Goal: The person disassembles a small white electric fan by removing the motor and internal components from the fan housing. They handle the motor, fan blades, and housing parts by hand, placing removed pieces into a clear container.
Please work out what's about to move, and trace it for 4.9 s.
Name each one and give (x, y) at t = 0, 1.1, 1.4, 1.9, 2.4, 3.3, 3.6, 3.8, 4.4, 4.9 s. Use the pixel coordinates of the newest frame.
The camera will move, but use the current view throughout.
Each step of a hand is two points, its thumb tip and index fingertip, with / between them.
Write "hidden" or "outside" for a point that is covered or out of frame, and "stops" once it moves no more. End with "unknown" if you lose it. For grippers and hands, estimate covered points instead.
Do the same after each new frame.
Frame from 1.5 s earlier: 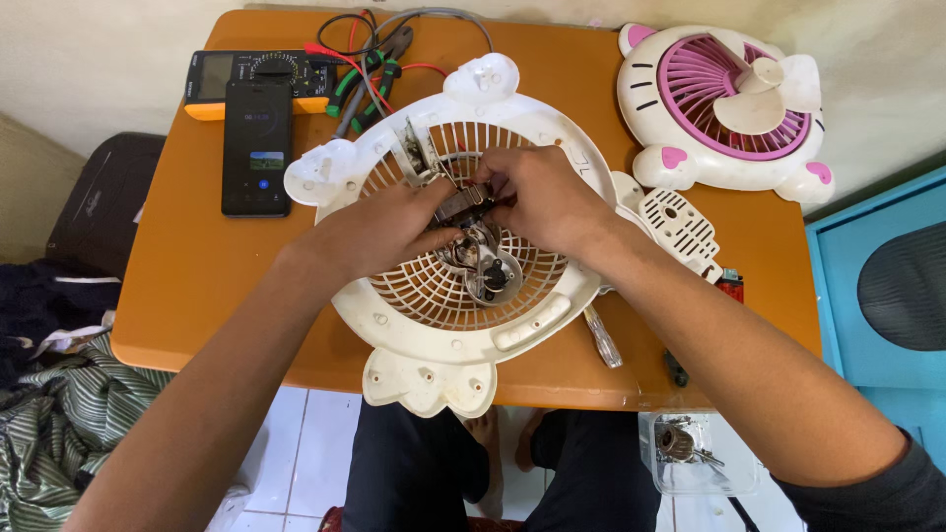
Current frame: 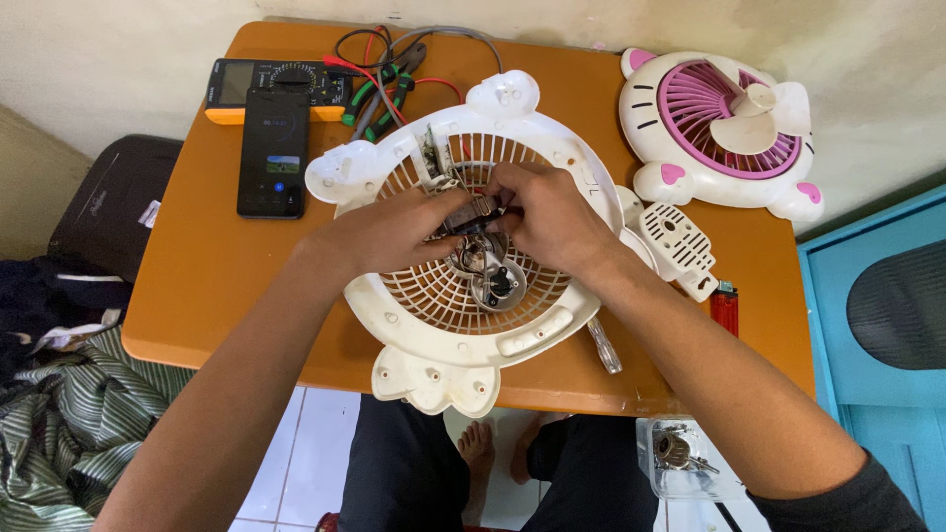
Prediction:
fan motor stator with coil: (473, 217) (477, 239) (476, 241) (475, 248) (483, 242) (477, 242) (476, 245) (474, 243) (473, 242) (467, 233)
left hand: (454, 248)/(459, 211) (467, 258)/(458, 247) (463, 267)/(452, 249) (472, 274)/(463, 256) (472, 262)/(461, 253) (462, 267)/(476, 204) (458, 266)/(482, 193) (456, 269)/(479, 195) (450, 262)/(466, 242) (451, 250)/(462, 235)
right hand: (497, 227)/(496, 201) (510, 261)/(503, 237) (503, 258)/(503, 232) (501, 265)/(487, 222) (499, 269)/(501, 247) (504, 280)/(490, 255) (500, 280)/(491, 260) (501, 279)/(496, 262) (512, 287)/(485, 265) (503, 272)/(483, 263)

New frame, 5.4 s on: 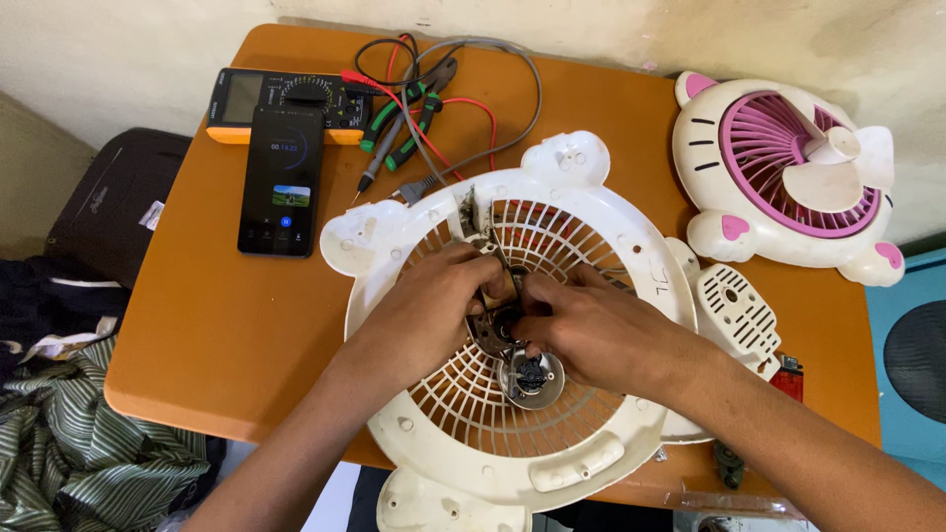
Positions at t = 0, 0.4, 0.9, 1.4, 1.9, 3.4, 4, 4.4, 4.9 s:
fan motor stator with coil: (495, 307) (493, 302) (496, 301) (502, 308) (504, 308) (531, 305) (518, 300) stops
left hand: (471, 308)/(493, 294) (451, 288)/(472, 242) (481, 311)/(489, 275) (478, 303)/(498, 274) (484, 295)/(515, 254) (500, 311)/(509, 275) (483, 306)/(509, 261) (486, 302)/(512, 267) (501, 327)/(507, 281)
right hand: (549, 350)/(516, 345) (558, 354)/(512, 343) (554, 352)/(518, 341) (536, 361)/(516, 339) (527, 355)/(514, 336) (554, 377)/(538, 341) (543, 341)/(527, 265) (545, 333)/(526, 253) (543, 340)/(541, 276)

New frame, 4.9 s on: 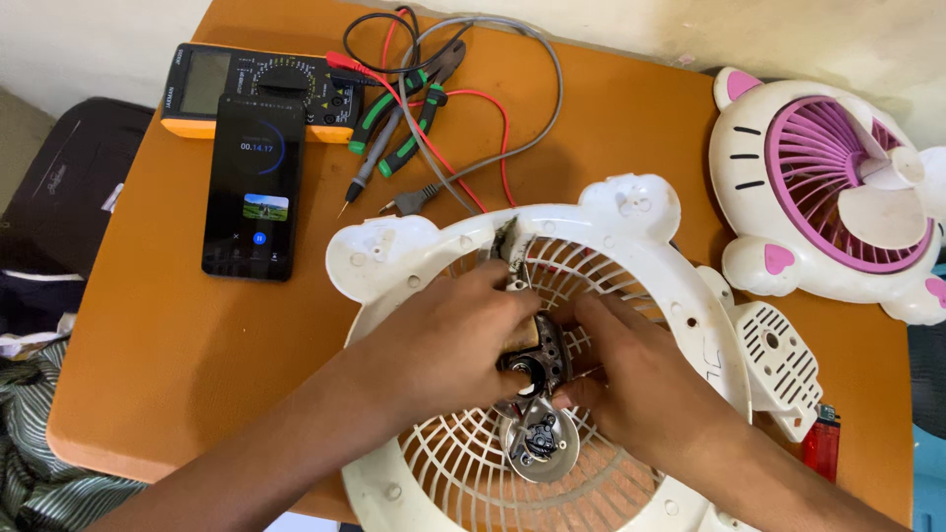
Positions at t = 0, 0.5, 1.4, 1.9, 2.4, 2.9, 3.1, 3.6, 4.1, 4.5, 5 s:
white fan housing with grille: (544, 392) (542, 389) (532, 394) (531, 388) (525, 389) (528, 393) (534, 394) (530, 392) (523, 387) (538, 385) (544, 401)
fan motor stator with coil: (534, 347) (529, 353) (519, 355) (519, 356) (517, 354) (514, 353) (515, 353) (513, 354) (515, 371) (532, 372) (534, 376)
left hand: (514, 385)/(522, 330) (509, 402)/(531, 320) (502, 411)/(532, 323) (509, 411)/(534, 331) (505, 408)/(536, 313) (502, 405)/(537, 326) (504, 400)/(531, 325) (503, 398)/(538, 316) (529, 407)/(556, 357) (531, 426)/(550, 365) (524, 426)/(548, 369)
right hand: (559, 395)/(559, 319) (557, 394)/(551, 327) (551, 372)/(552, 323) (547, 368)/(537, 284) (552, 367)/(543, 290) (547, 368)/(529, 279) (541, 375)/(537, 298) (538, 372)/(532, 293) (592, 338)/(581, 284) (705, 350)/(743, 269) (714, 421)/(699, 314)

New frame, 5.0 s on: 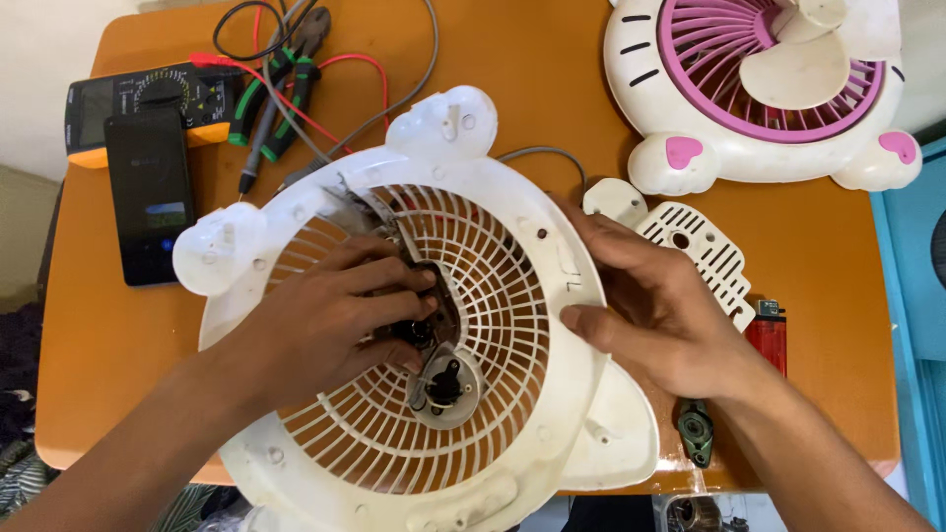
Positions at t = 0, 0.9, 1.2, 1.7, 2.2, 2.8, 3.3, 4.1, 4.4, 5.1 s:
fan motor stator with coil: (414, 318) (420, 321) (418, 321) (414, 321) (415, 328) (379, 330) (361, 302) (411, 306) (397, 292) (402, 302)
left hand: (411, 367)/(427, 308) (425, 365)/(444, 308) (419, 364)/(437, 314) (420, 364)/(438, 319) (399, 384)/(441, 322) (358, 386)/(433, 301) (342, 318)/(365, 300) (333, 310)/(357, 300) (326, 299)/(356, 288) (333, 310)/(360, 302)
right hand: (573, 324)/(545, 219) (585, 320)/(565, 213) (584, 314)/(564, 213) (593, 312)/(573, 216) (595, 323)/(574, 222) (603, 327)/(589, 217) (604, 330)/(610, 215) (530, 373)/(468, 340) (490, 374)/(425, 323) (492, 366)/(447, 334)

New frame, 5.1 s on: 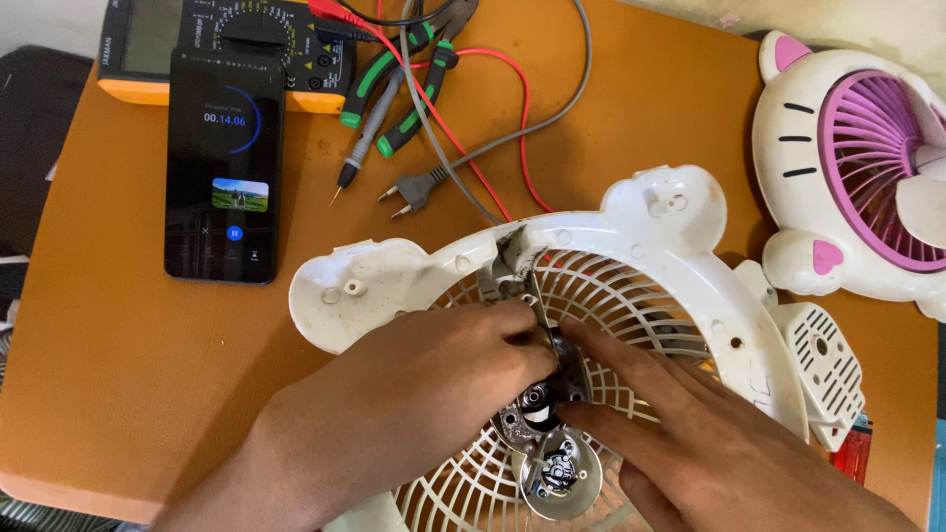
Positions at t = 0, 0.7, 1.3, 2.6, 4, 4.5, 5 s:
white fan housing with grille: (565, 417) (582, 425) (580, 416) outside (570, 354) (576, 356) (581, 359)
fan motor stator with coil: (541, 375) (527, 388) (533, 379) (577, 531) (534, 395) (537, 397) (547, 406)
left hand: (507, 398)/(528, 387) (504, 451)/(551, 387) (482, 439)/(550, 374) (436, 461)/(452, 359) (519, 342)/(526, 298) (507, 336)/(515, 311) (504, 344)/(507, 336)
right hand: (630, 464)/(578, 416) (628, 497)/(596, 470) (639, 512)/(599, 459) outside (568, 406)/(586, 339) (572, 397)/(601, 342) (580, 400)/(595, 363)

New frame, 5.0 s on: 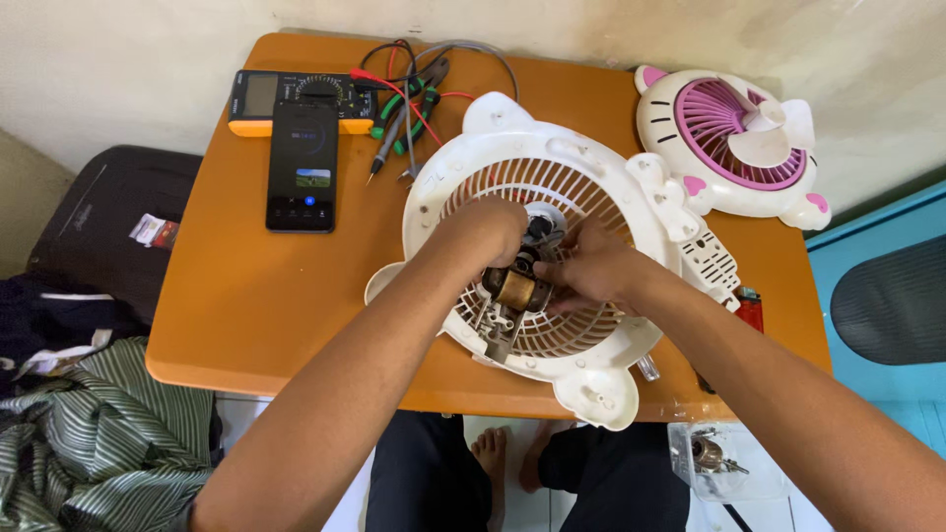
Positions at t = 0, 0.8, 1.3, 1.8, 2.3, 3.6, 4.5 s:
fan motor stator with coil: (517, 285) (520, 288) (518, 288) (519, 287) (526, 268) (550, 240) (607, 217)
left hand: (484, 255)/(486, 256) (496, 253)/(496, 257) (500, 262)/(494, 261) (481, 257)/(493, 242) (496, 229)/(510, 217) (503, 241)/(497, 230) (483, 287)/(508, 273)
right hand: (538, 269)/(549, 257) (542, 274)/(547, 265) (537, 272)/(546, 265) (510, 332)/(520, 276) (533, 302)/(539, 267) (558, 253)/(564, 243) (617, 227)/(610, 225)

